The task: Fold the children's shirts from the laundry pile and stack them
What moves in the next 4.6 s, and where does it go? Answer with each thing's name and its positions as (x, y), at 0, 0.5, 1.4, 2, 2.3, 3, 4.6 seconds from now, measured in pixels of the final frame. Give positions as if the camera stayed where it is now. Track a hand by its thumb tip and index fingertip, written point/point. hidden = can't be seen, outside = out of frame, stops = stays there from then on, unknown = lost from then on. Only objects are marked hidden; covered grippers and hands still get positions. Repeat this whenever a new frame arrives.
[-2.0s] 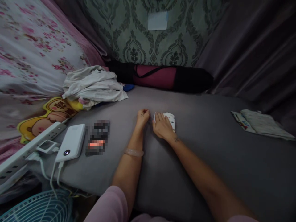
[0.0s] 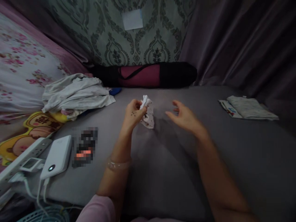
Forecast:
small white patterned shirt: (148, 113) (152, 118) (159, 125) (155, 122) (156, 124) (155, 122) (266, 94)
left hand: (146, 108)/(143, 106) (161, 119)/(160, 115) (161, 121)/(159, 114) (169, 126)/(165, 117) (151, 113)/(149, 113) (156, 116)/(156, 114) (147, 113)/(153, 112)
right hand: (165, 113)/(170, 101) (178, 113)/(178, 106) (185, 112)/(185, 106) (181, 115)/(180, 111) (166, 118)/(169, 126) (160, 117)/(160, 118) (293, 96)/(280, 98)

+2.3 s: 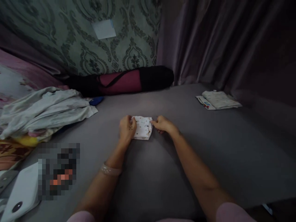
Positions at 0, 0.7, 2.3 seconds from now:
small white patterned shirt: (142, 128) (140, 126) (228, 86)
left hand: (135, 118)/(133, 118) (140, 120)/(140, 118) (132, 118)/(138, 117)
right hand: (150, 121)/(155, 127) (145, 120)/(145, 121) (246, 86)/(238, 89)

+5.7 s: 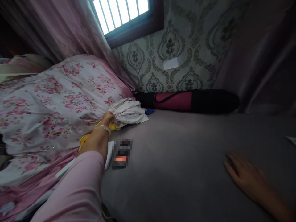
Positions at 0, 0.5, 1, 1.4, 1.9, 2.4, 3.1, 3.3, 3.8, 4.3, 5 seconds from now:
plain white long-sleeved shirt: (125, 111) (129, 106) (172, 123) (191, 133) (229, 131) (259, 142) (219, 111) (220, 110) (209, 119) (205, 121) (214, 122)
left hand: (116, 115)/(115, 115) (122, 90)/(123, 88) (176, 104)/(177, 101) (201, 106)/(203, 98) (202, 117)/(201, 107) (208, 136)/(201, 135) (189, 91)/(183, 94) (183, 88)/(177, 90) (176, 86)/(173, 87) (182, 90)/(179, 92) (191, 92)/(187, 94)
right hand: (227, 165)/(226, 156) (226, 165)/(225, 156) (228, 164)/(225, 156) (197, 146)/(202, 142) (274, 112)/(270, 112) outside/(290, 113) (286, 88)/(276, 91) (278, 83)/(267, 88) (260, 82)/(254, 85) (256, 99)/(252, 103) (268, 92)/(261, 99)

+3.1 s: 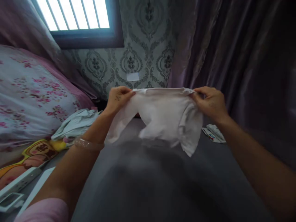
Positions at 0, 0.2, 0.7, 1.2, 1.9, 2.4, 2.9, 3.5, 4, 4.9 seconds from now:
plain white long-sleeved shirt: (163, 115) (163, 114) (158, 121) (154, 122) (160, 122) (163, 119) (161, 112) (166, 124) (161, 154) (155, 162)
left hand: (140, 100)/(138, 103) (137, 98)/(134, 100) (132, 96)/(130, 97) (135, 100)/(134, 101) (142, 101)/(140, 103) (142, 98)/(141, 100) (137, 93)/(136, 95) (124, 94)/(126, 95) (127, 112)/(126, 113) (137, 131)/(136, 132)
right hand: (185, 100)/(183, 101) (182, 97)/(180, 100) (177, 97)/(176, 98) (174, 106)/(175, 108) (177, 102)/(178, 106) (179, 98)/(181, 100) (182, 95)/(181, 97) (203, 97)/(197, 96) (182, 112)/(180, 114) (165, 132)/(167, 133)

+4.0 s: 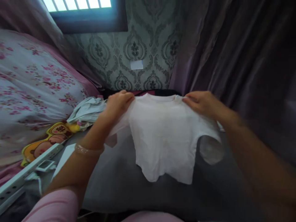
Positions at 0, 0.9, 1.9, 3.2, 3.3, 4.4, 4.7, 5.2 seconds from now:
plain white long-sleeved shirt: (163, 136) (157, 145) (156, 142) (160, 136) (159, 134) (160, 138) (157, 138) (157, 139)
left hand: (134, 100)/(133, 100) (141, 119)/(140, 120) (133, 139)/(134, 138) unknown
right hand: (184, 100)/(182, 102) (167, 120)/(169, 121) (197, 143)/(196, 139) (138, 121)/(137, 119) (137, 122)/(137, 120) (134, 122)/(137, 120) (160, 125)/(158, 127) (177, 164)/(178, 153)

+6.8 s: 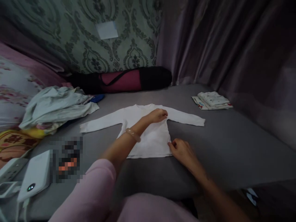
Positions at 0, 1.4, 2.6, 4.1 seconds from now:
left hand: (165, 118)/(166, 118) (155, 116)/(158, 115) (168, 112)/(162, 106) (109, 113)/(110, 112)
right hand: (170, 143)/(172, 148) (192, 120)/(193, 125) (204, 114)/(202, 114) unknown

